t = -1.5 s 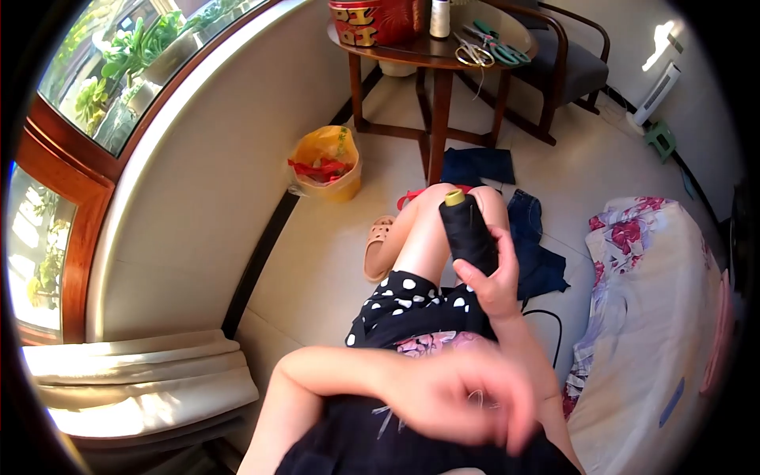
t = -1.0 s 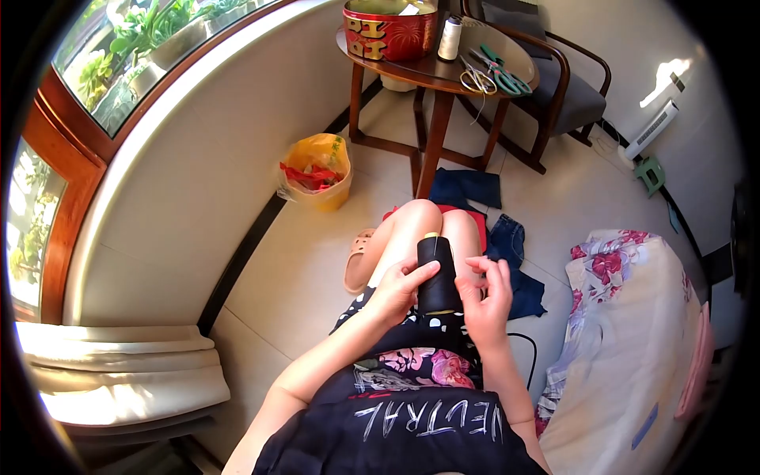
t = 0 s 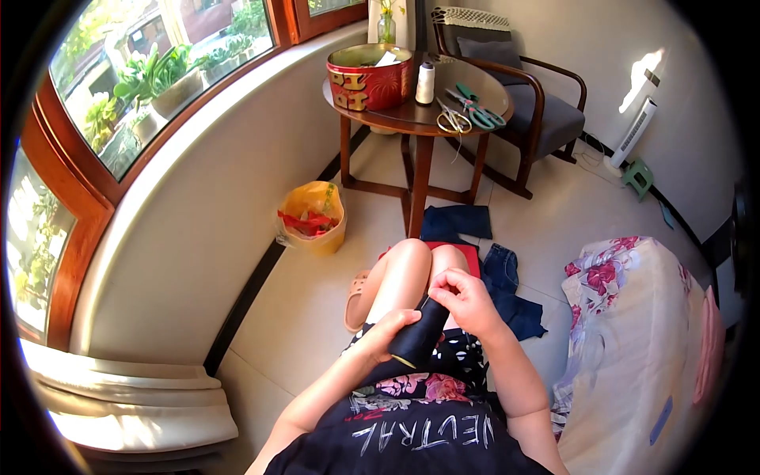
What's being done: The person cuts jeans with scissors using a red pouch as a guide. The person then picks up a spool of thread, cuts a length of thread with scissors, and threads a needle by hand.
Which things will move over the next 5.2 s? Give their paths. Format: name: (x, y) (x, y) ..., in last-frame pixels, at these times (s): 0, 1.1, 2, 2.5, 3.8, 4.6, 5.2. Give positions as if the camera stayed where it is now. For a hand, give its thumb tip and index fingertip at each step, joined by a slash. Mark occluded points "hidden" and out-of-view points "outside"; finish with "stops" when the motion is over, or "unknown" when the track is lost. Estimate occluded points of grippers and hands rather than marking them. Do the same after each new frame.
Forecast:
black thread spool: (419, 332) (413, 336) (415, 322) (416, 318) (414, 292) stops
left hand: (415, 312)/(437, 322) (405, 313)/(435, 323) (419, 316)/(422, 308) (416, 310)/(422, 301) (417, 283)/(411, 266) stops
right hand: (433, 291)/(435, 292) (433, 289)/(428, 296) (449, 278)/(450, 280) (457, 240)/(460, 241) (425, 54)/(427, 53) (428, 56)/(431, 56) (455, 110)/(460, 108)

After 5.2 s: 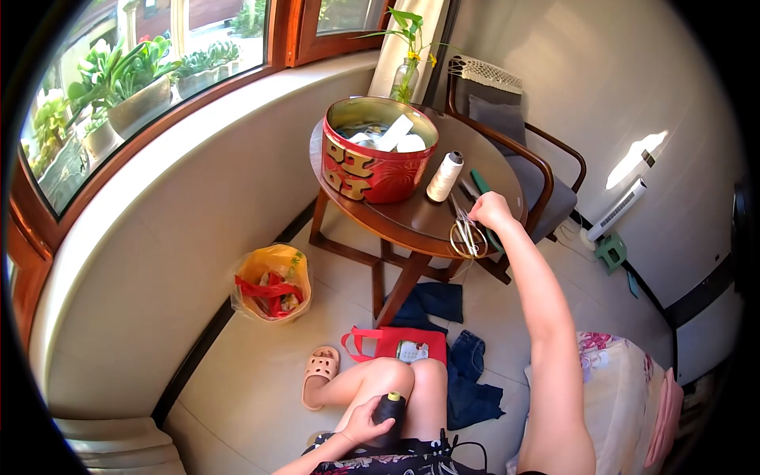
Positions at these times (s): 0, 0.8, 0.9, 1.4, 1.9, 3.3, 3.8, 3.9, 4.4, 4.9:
black thread spool: (386, 419) (408, 446) (408, 446) (408, 446) (408, 446) (408, 446) (414, 453) (416, 456) (430, 451) (420, 454)
sewing needle: (468, 215) (503, 264) (498, 300) (549, 285) (478, 372) (370, 456) (360, 451) (370, 454) (352, 456) (331, 458)
length of white thread: (471, 254) (492, 295) (481, 330) (439, 328) (257, 283) hidden hidden hidden hidden hidden
left hand: (394, 421)/(387, 398) (444, 375)/(426, 333) (472, 363)/(448, 291) (337, 350)/(340, 363) (255, 239)/(256, 248) (364, 452)/(365, 451) (361, 453)/(359, 446) (371, 456)/(369, 448) (400, 471)/(396, 453) (323, 456)/(325, 456)
right hand: (471, 216)/(477, 214) (514, 241)/(517, 243) (513, 274)/(515, 274) (556, 280)/(554, 271) (487, 371)/(486, 368) (445, 453)/(452, 440) (427, 469)/(433, 454) (433, 471)/(439, 458) (450, 464)/(453, 446) (430, 464)/(440, 448)

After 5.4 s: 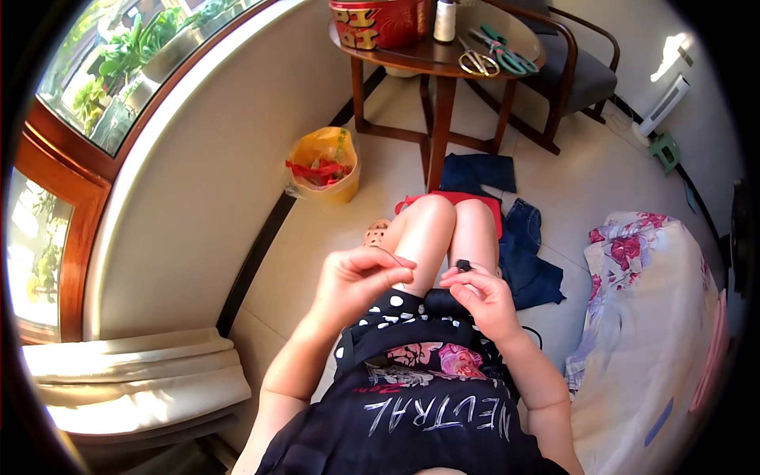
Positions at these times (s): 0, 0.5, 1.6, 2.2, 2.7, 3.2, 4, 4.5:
sewing needle: (399, 264) (433, 287) hidden (419, 308) (426, 298) (417, 279) (404, 277) (402, 277)
left hand: (402, 272)/(403, 268) (438, 297)/(435, 290) (364, 301)/(385, 293) (417, 312)/(417, 284) (418, 301)/(420, 295) (410, 279)/(434, 258) (407, 287)/(431, 263) (406, 287)/(430, 264)
right hand: (451, 292)/(449, 284) (446, 270)/(437, 273) (489, 432)/(475, 433) (447, 297)/(449, 291) (430, 307)/(437, 294) (425, 284)/(430, 277) (407, 282)/(410, 274) (406, 283)/(409, 275)

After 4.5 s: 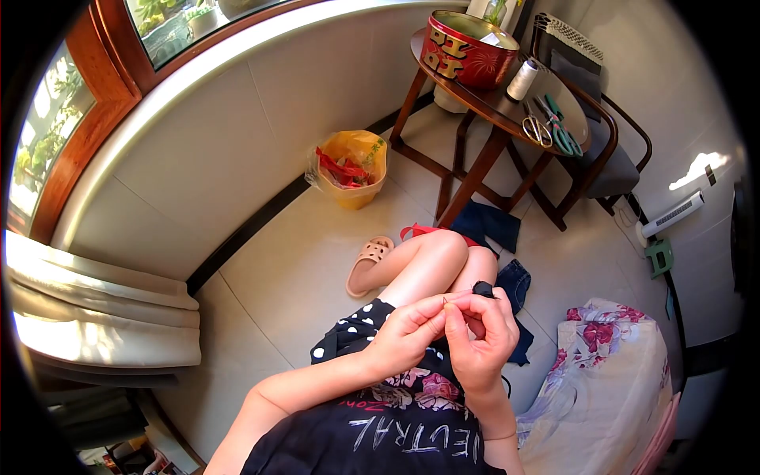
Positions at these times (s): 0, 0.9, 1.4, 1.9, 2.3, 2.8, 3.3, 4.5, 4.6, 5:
left hand: (450, 312)/(471, 297) (432, 303)/(434, 301) (442, 311)/(461, 285) (443, 317)/(457, 288) (441, 316)/(457, 288) (441, 317)/(457, 288) (433, 301)/(448, 280) (432, 307)/(430, 304) (431, 307)/(430, 305) (428, 302)/(447, 287)

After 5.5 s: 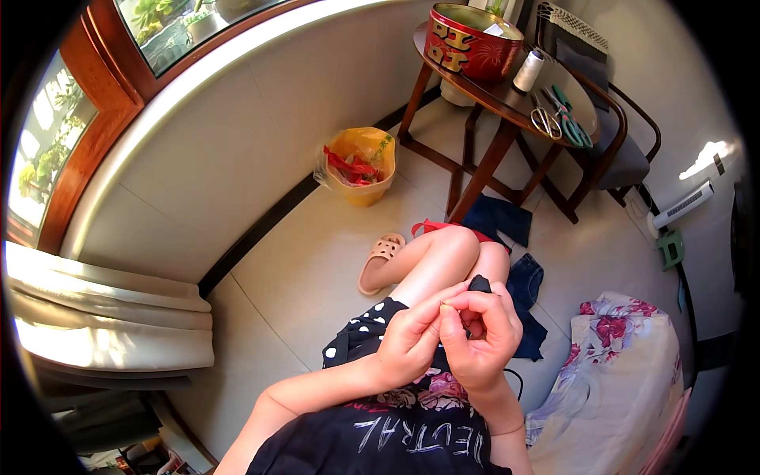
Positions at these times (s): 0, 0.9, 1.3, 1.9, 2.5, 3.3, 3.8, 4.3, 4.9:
sewing needle: (442, 304) (441, 305) (441, 305) hidden hidden (453, 279) (451, 278) (443, 275) (438, 276)
left hand: (449, 315)/(463, 286) (449, 317)/(461, 286) (448, 318)/(462, 287) (431, 325)/(459, 298) (423, 299)/(431, 298) (444, 277)/(449, 278) (443, 282)/(444, 279) (444, 277)/(459, 260) (446, 285)/(456, 265)
right hand: (447, 309)/(457, 298) (442, 308)/(452, 307) (444, 309)/(452, 306) outside (500, 427)/(487, 425) (461, 278)/(463, 267) (454, 283)/(461, 271) (447, 275)/(455, 271) (443, 270)/(452, 266)

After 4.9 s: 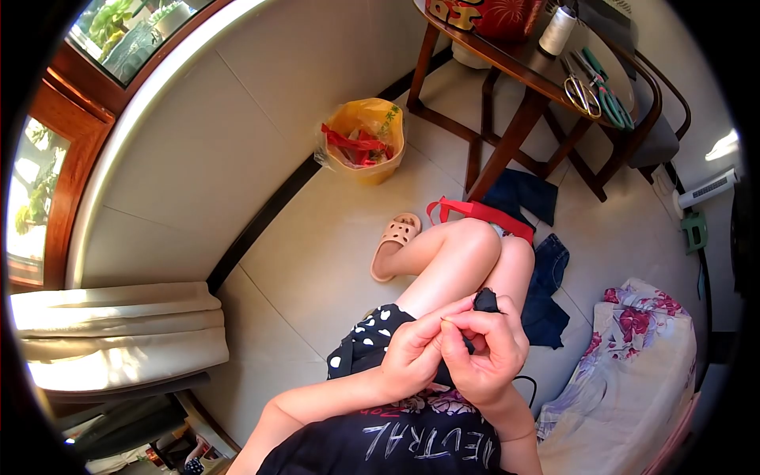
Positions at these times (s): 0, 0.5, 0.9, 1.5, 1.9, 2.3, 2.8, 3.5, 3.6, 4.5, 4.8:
sewing needle: (442, 318) (443, 320) (443, 320) (443, 319) (445, 316) (442, 326) (433, 332) (432, 341) (432, 340) (414, 312) (423, 316)
left hand: (451, 333)/(467, 302) (452, 333)/(467, 301) (453, 331)/(469, 298) (452, 332)/(468, 299) (455, 334)/(464, 297) (429, 326)/(434, 312) (421, 333)/(424, 323) (417, 325)/(412, 320) (416, 326)/(413, 317) (409, 316)/(413, 302) (417, 320)/(417, 312)
right hand: (446, 324)/(457, 322) (447, 324)/(460, 324) (444, 324)/(457, 324) (443, 324)/(457, 320) (444, 321)/(455, 317) (453, 322)/(448, 324) (438, 325)/(438, 331) (437, 320)/(430, 328) (437, 319)/(430, 326) (434, 322)/(438, 317) (432, 323)/(435, 318)

